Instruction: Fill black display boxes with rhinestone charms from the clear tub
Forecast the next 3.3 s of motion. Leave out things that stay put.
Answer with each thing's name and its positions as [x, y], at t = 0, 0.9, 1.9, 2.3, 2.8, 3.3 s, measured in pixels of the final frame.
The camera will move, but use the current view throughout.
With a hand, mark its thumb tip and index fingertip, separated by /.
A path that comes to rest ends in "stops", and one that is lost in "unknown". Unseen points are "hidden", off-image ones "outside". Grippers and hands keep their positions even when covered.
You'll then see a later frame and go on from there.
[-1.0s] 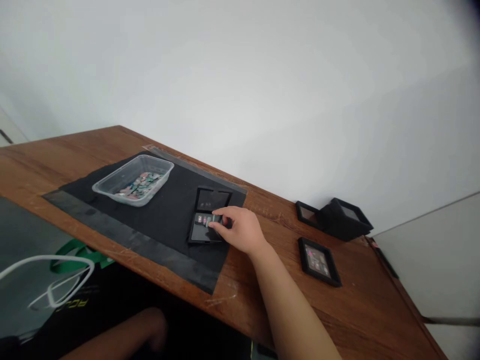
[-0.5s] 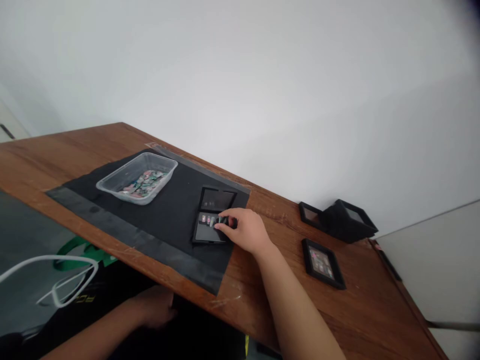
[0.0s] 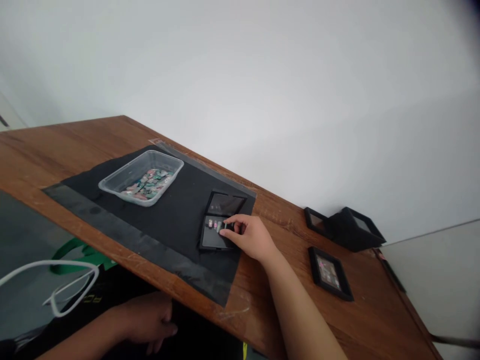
left hand: [175, 329]/outside outside outside outside outside outside
right hand: [221, 231]/[224, 226] [224, 231]/[227, 226] [225, 230]/[222, 225] [226, 231]/[225, 228] [233, 229]/[228, 230] [229, 231]/[225, 228]

